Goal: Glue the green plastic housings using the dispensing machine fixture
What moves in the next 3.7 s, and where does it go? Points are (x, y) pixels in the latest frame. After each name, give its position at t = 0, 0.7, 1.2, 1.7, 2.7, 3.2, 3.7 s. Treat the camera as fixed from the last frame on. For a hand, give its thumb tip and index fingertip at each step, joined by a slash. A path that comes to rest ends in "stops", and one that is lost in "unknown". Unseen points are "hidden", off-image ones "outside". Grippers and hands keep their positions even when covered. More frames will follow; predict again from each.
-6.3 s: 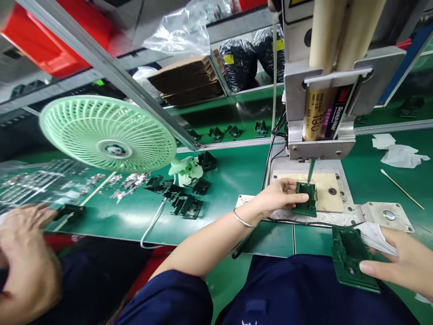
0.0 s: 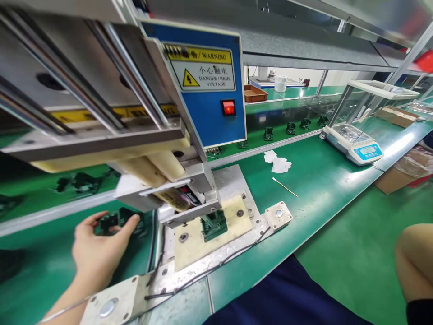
green plastic housing: (214, 224) (214, 224) (214, 224) (214, 224) (233, 253) (246, 272) hidden
green plastic housing: (120, 222) (119, 220) (133, 229) (139, 225) (108, 229) (201, 258) (216, 221)
crumpled white tissue: hidden hidden (278, 185) (274, 186) (262, 215) (253, 236) hidden
left hand: (137, 218)/(106, 214) (140, 217)/(111, 213) (133, 241)/(119, 217) (141, 235)/(125, 215) (101, 235)/(93, 225) (201, 258)/(201, 240) (221, 233)/(208, 211)

